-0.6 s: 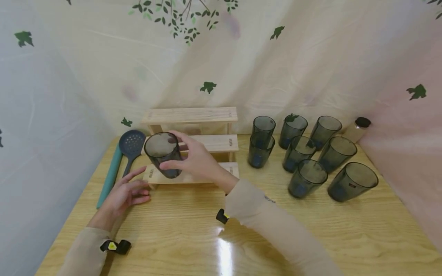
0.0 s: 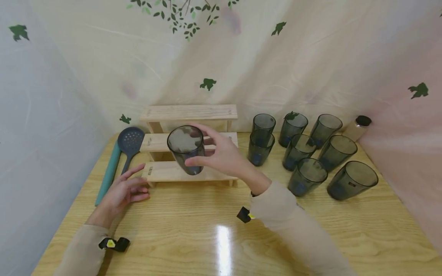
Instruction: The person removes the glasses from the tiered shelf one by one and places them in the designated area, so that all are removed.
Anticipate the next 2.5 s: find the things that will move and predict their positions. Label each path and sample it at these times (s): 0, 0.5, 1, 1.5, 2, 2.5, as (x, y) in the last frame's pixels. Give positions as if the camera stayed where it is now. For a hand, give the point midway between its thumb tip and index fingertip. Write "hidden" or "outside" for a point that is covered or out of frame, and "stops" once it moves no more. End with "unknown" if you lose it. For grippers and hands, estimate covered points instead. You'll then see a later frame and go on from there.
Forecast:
dark smoky drinking glass: (187, 149) (224, 155) (250, 160) (261, 168) (263, 172) (263, 174)
right hand: (189, 142) (227, 149) (254, 154) (264, 164) (266, 168) (266, 170)

